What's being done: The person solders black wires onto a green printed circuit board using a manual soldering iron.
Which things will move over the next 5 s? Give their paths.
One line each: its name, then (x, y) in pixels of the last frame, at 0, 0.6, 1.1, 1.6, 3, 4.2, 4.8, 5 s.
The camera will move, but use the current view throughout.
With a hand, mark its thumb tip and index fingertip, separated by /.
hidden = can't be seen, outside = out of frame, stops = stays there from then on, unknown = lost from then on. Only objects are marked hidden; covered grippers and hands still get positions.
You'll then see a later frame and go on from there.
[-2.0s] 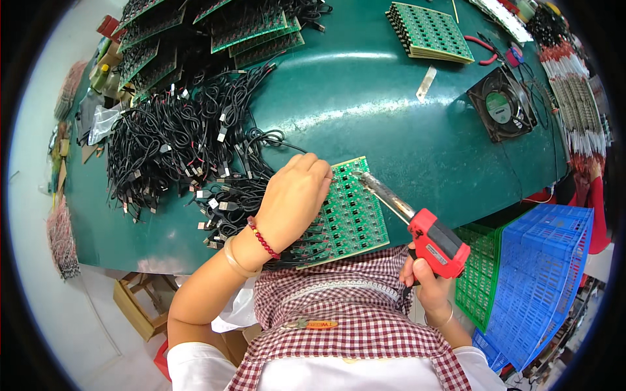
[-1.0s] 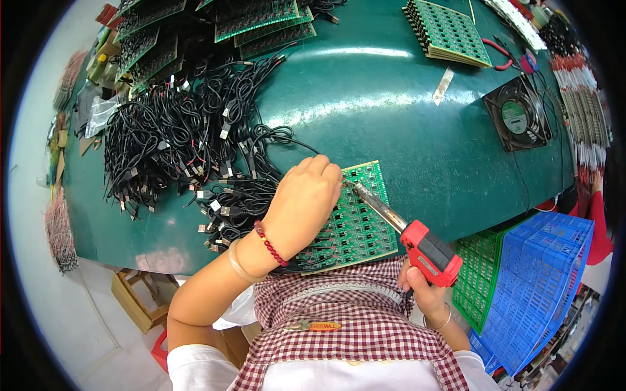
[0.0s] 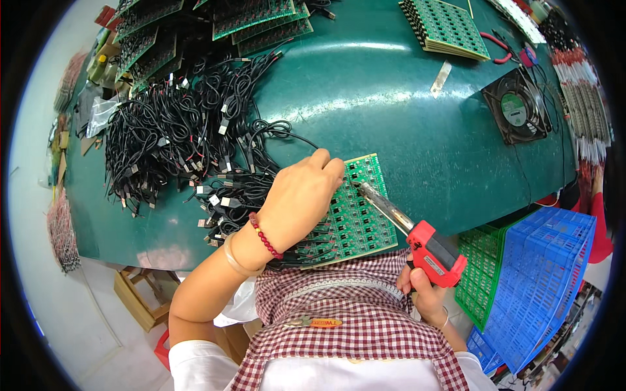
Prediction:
red soldering gun: (424, 241) (417, 246) (437, 240) (465, 230) (487, 226) (492, 222) (477, 218) (463, 224)
black coiled USB cable: hidden hidden hidden hidden (247, 104) (278, 101) (248, 189) (248, 187)
left hand: (336, 181)/(331, 177) (336, 182)/(332, 178) (335, 179)/(330, 176) (276, 43)/(269, 41) (250, 40)/(257, 24) (294, 37)/(298, 25) (331, 192)/(338, 184) (332, 186)/(334, 180)
right hand: (412, 272)/(409, 257) (399, 277)/(397, 272) (419, 269)/(416, 248) (446, 256)/(443, 238) (467, 248)/(465, 232) (472, 247)/(468, 228) (461, 247)/(456, 229) (449, 255)/(442, 237)

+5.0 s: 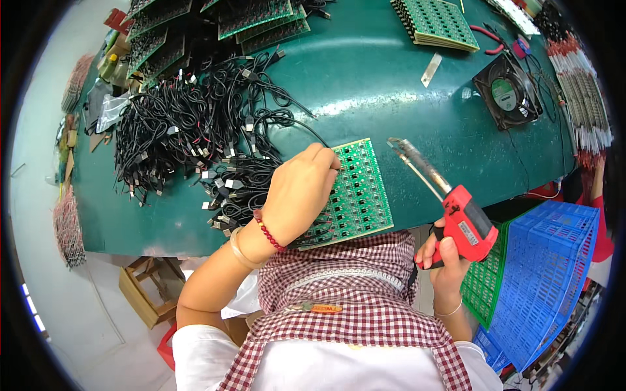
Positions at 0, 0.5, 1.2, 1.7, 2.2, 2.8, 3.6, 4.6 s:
red soldering gun: (460, 207) (424, 224) (428, 225) (430, 225) (445, 220) (445, 219) (422, 224) (430, 227)
right hand: (447, 237)/(440, 221) (412, 257)/(411, 241) (412, 258)/(408, 250) (416, 258)/(412, 241) (432, 251)/(427, 233) (433, 248)/(428, 233) (411, 257)/(409, 242) (416, 260)/(414, 240)

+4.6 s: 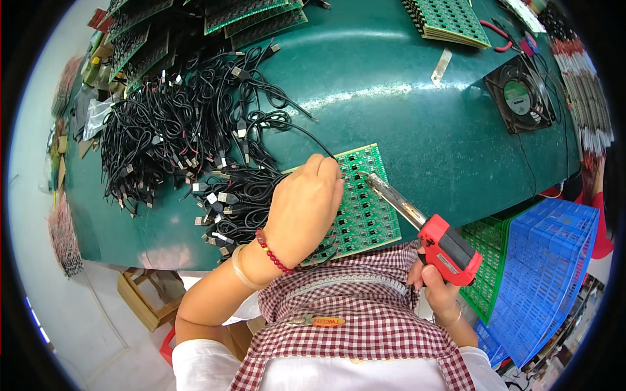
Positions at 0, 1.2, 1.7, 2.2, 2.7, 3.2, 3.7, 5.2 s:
red soldering gun: (437, 236) (427, 246) (445, 237) (483, 234) (486, 231) (486, 229) (455, 244) (433, 247)
black coiled USB cable: (268, 91) (268, 91) (268, 91) (248, 85) (258, 141) (245, 144) (251, 184) (251, 181)
left hand: (336, 182)/(332, 179) (340, 183)/(334, 181) (337, 184)/(332, 183) (294, 95)/(292, 93) (305, 91)/(318, 79) (311, 166)/(332, 146) (331, 195)/(334, 187) (334, 185)/(333, 182)
right hand: (422, 270)/(420, 248) (410, 278)/(407, 258) (430, 268)/(427, 246) (463, 260)/(459, 239) (469, 258)/(463, 237) (470, 257)/(462, 235) (442, 274)/(436, 251) (417, 279)/(413, 274)

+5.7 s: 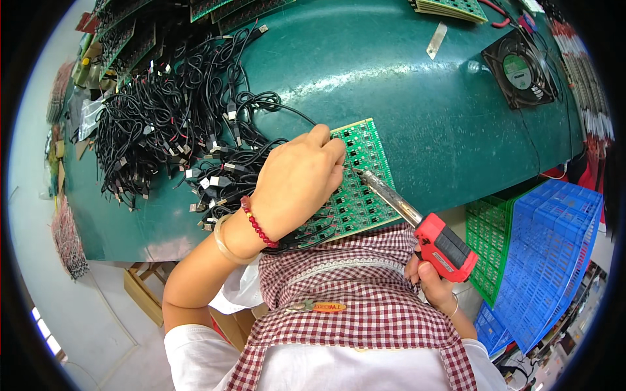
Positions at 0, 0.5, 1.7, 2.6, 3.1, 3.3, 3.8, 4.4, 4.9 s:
red soldering gun: (433, 234) (436, 234) (442, 231) (476, 220) (476, 206) (473, 203) (484, 206) (474, 217) (434, 230)
black coiled USB cable: hidden hidden hidden (211, 66) (214, 99) (216, 133) (241, 167) (252, 178) (253, 180)
left hand: (334, 164)/(332, 161) (336, 165)/(334, 162) (334, 166)/(330, 163) (255, 37)/(250, 31) outside (226, 19)/outside (253, 93)/(273, 62) (329, 181)/(333, 174) (335, 178)/(333, 175)
right hand: (418, 268)/(414, 246) (419, 267)/(414, 246) (423, 264)/(420, 243) (457, 245)/(455, 227) (461, 233)/(456, 216) (457, 232)/(452, 214) (469, 233)/(461, 215) (459, 247)/(451, 226) (419, 264)/(418, 244)

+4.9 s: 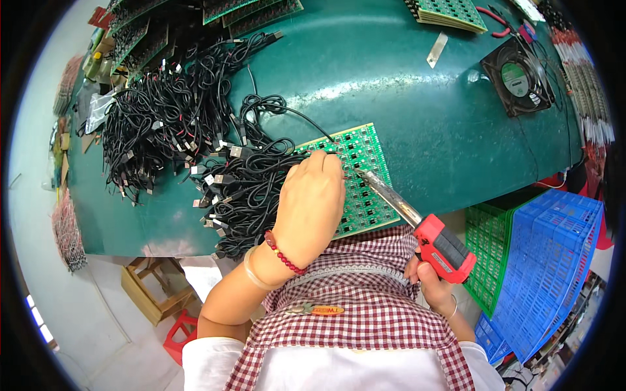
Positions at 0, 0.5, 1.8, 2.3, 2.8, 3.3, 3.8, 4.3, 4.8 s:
red soldering gun: (432, 235) (428, 237) (429, 248) (435, 247) (470, 226) (483, 222) (479, 215) (479, 212) (465, 212)
black coiled USB cable: hidden hidden hidden hidden hidden (255, 106) (194, 138) (232, 150) (265, 181)
left hand: (336, 180)/(335, 177) (339, 177)/(336, 176) (340, 179)/(338, 177) (342, 177)/(340, 174) (258, 92)/(271, 82) (267, 53)/(260, 55) (195, 50)/(196, 21) (241, 82)/(249, 51) (279, 132)/(291, 112)
right hand: (417, 268)/(416, 248) (417, 267)/(409, 270) (413, 278)/(405, 275) (416, 278)/(414, 251) (451, 255)/(446, 231) (463, 247)/(460, 225) (463, 243)/(460, 222) (463, 239)/(461, 219) (449, 238)/(448, 218)

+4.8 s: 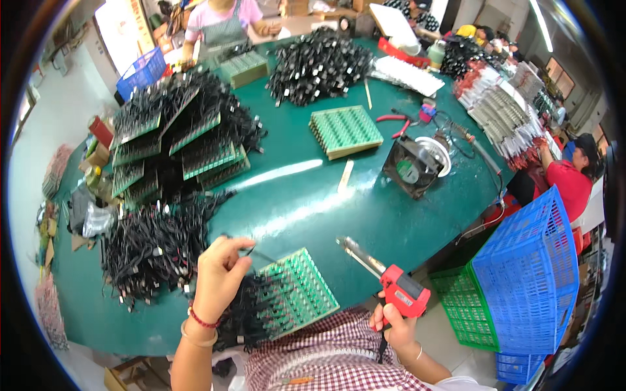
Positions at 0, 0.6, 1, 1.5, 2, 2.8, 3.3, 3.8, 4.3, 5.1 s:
red soldering gun: (395, 282) (383, 310) (379, 313) (386, 315) (386, 319) (381, 323) (387, 322) (398, 298) (404, 292) (424, 287)
black coiled USB cable: (240, 288) (234, 300) (234, 301) (235, 302) (235, 302) (238, 305) (238, 306) hidden hidden hidden
left hand: (245, 258)/(251, 244) (292, 293)/(288, 292) (292, 293)/(289, 291) (294, 292)/(290, 290) (292, 292)/(289, 291) (299, 292)/(293, 291) (299, 292)/(294, 290) (281, 287)/(285, 282) (222, 231)/(222, 226) (244, 190)/(242, 184)
right hand: (387, 304)/(383, 292) (379, 333)/(375, 325) (373, 339)/(369, 325) (375, 341)/(370, 328) (376, 344)/(369, 339) (372, 347)/(369, 346) (378, 344)/(372, 347) (391, 322)/(386, 310) (397, 314)/(391, 303) (414, 307)/(409, 297)

